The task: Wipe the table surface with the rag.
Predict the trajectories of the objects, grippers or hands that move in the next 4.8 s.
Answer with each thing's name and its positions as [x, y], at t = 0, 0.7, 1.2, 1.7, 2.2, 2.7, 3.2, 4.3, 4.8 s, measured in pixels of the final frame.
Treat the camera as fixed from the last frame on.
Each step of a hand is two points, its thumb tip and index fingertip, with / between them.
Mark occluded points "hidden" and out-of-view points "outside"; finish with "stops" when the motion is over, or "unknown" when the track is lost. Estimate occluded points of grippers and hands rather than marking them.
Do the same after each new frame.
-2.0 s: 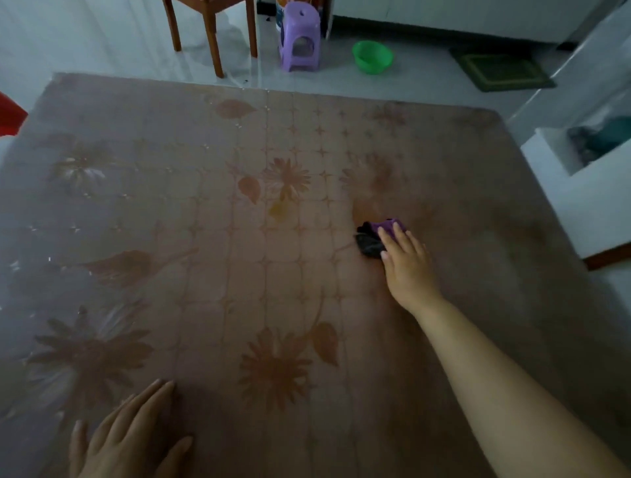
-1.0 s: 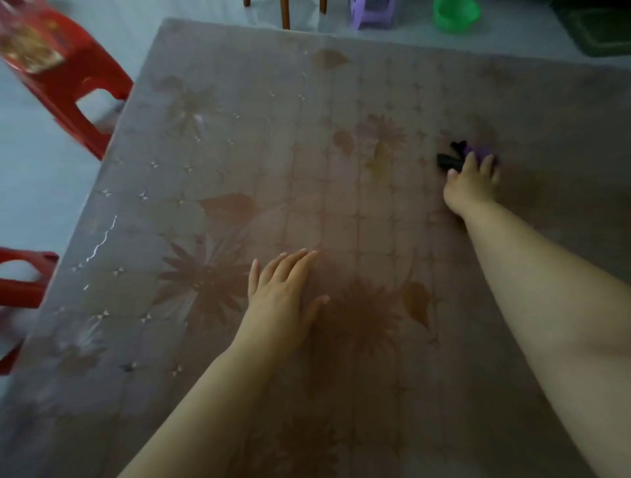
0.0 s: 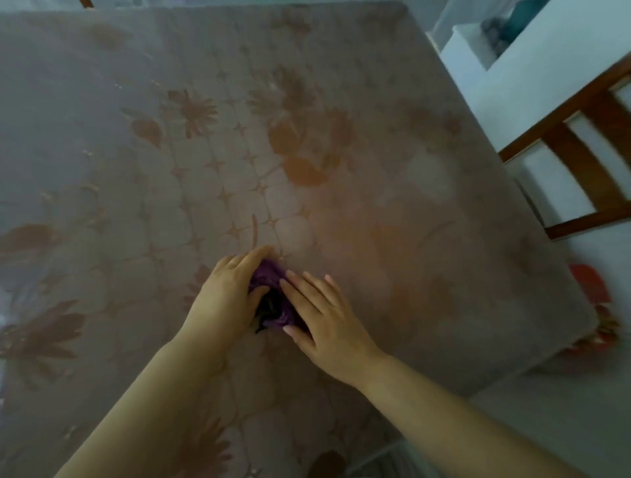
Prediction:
purple and black rag: [274, 296] [355, 177] [84, 368] [244, 152] outside [404, 270] [6, 434] [246, 346] [252, 355]
left hand: [263, 283]/[268, 244] [197, 317]/[186, 276] [54, 387]/[23, 334] [42, 470]/[0, 418] outside outside outside outside/[10, 456] outside
right hand: [284, 324]/[283, 282] [359, 191]/[366, 164] [102, 383]/[72, 357] [241, 169]/[252, 143] [18, 475]/outside [407, 291]/[412, 265] [18, 454]/outside [256, 364]/[246, 332] [260, 380]/[251, 346]

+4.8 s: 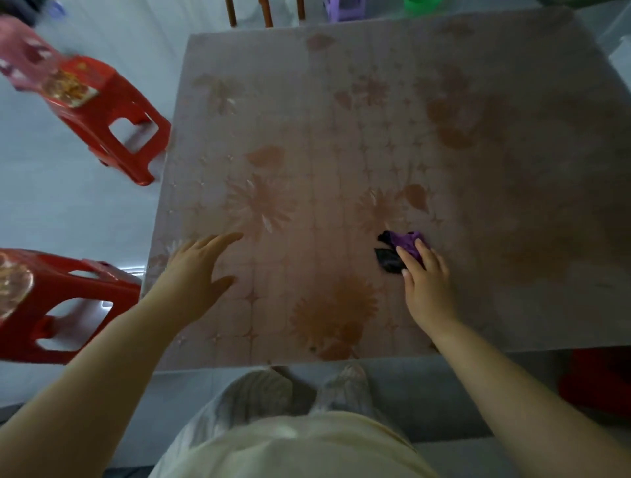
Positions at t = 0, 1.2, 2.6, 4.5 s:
purple and black rag: [401, 251] [232, 192] [271, 55] [612, 104]
left hand: [238, 274]/[239, 225] [74, 162]/[90, 128] [242, 12]/[266, 11] [547, 39]/[578, 45]
right hand: [405, 269]/[400, 247] [216, 203]/[240, 187] [262, 42]/[277, 68] [599, 94]/[613, 112]

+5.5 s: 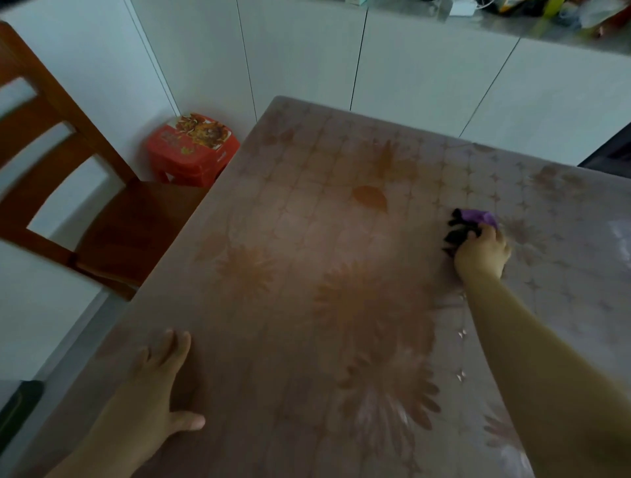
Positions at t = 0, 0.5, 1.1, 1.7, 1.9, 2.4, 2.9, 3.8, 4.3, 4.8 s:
purple and black rag: [469, 229] [355, 144] [244, 284] [405, 213] [343, 190] [259, 387] [260, 433] outside [260, 452] outside
right hand: [475, 232]/[483, 227] [352, 148]/[366, 132] [259, 294]/[241, 267] [415, 218]/[421, 201] [338, 205]/[350, 182] [286, 398]/[258, 368] outside/[250, 421] outside/[374, 453] outside/[294, 421] outside/[257, 473]

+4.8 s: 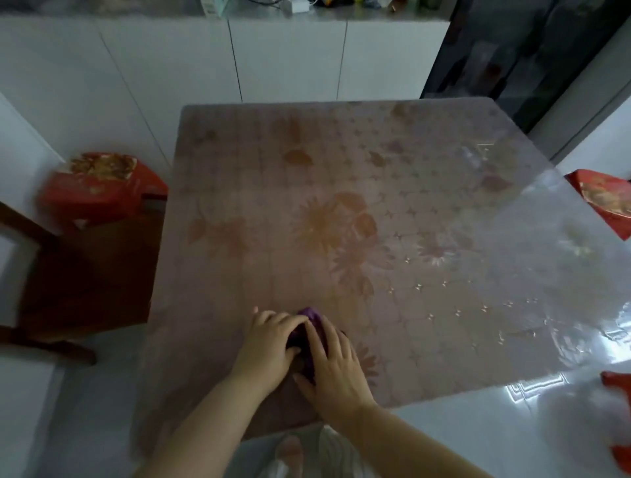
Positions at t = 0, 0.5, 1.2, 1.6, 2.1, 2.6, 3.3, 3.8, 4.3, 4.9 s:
purple and black rag: [308, 335] [333, 268] [343, 307] [368, 261] [343, 313] [426, 258] [299, 197] [266, 178] [382, 196] [241, 241]
left hand: [297, 339]/[307, 305] [211, 366]/[195, 324] [236, 372]/[225, 321] [236, 371]/[226, 321] [317, 337]/[309, 294] [371, 296]/[352, 255] [318, 204]/[312, 187] [287, 181]/[278, 164] [390, 216]/[396, 200] [258, 259]/[254, 237]
right hand: [295, 380]/[306, 339] [318, 270]/[330, 246] [333, 323]/[328, 303] [347, 267]/[355, 245] [340, 341]/[331, 327] [419, 263]/[429, 238] [460, 304]/[463, 262] unknown

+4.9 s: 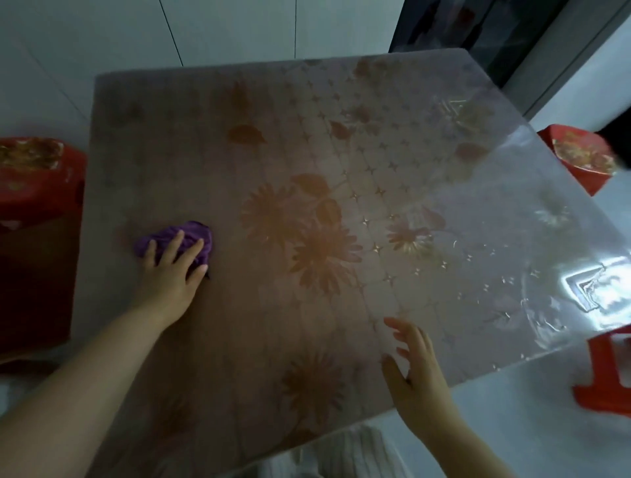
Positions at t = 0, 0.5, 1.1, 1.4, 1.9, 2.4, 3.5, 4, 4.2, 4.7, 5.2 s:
purple and black rag: [179, 245] [298, 323] [307, 345] [441, 312] [361, 247] [437, 203] [386, 139] [217, 198] [245, 288] [395, 269] [318, 303]
left hand: [203, 265]/[197, 238] [279, 355]/[280, 305] [280, 357]/[274, 301] [345, 331]/[338, 280] [343, 303]/[327, 255] [321, 304]/[295, 262] [279, 373]/[234, 322] [272, 371]/[205, 332] [274, 361]/[202, 322] [287, 345]/[253, 282] [261, 338]/[238, 281]
right hand: [385, 356]/[379, 324] [295, 369]/[309, 312] [281, 381]/[280, 348] [425, 327]/[424, 294] [349, 262]/[348, 229] [423, 211]/[427, 193] [375, 149]/[387, 131] [219, 214]/[200, 191] [259, 311]/[236, 299] [398, 287]/[392, 263] [330, 300]/[320, 282]

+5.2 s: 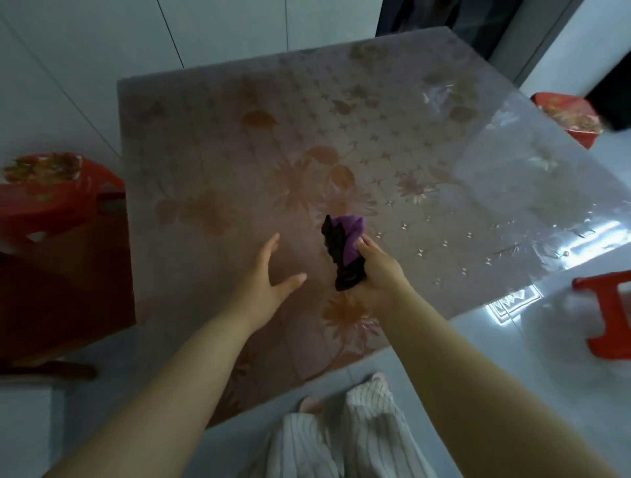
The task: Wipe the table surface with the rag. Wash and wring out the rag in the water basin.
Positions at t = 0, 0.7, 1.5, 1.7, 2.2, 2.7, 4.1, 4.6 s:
purple and black rag: [345, 248] [314, 241] [309, 275] [315, 272] [407, 283] outside hidden outside
left hand: [304, 271]/[276, 229] [316, 214]/[313, 208] [313, 234]/[318, 217] [306, 225]/[311, 210] [401, 250]/[411, 249] outside unknown
right hand: [356, 241]/[344, 232] [349, 246]/[342, 243] [312, 234]/[288, 247] [296, 265]/[302, 245] [401, 271]/[405, 258] outside unknown

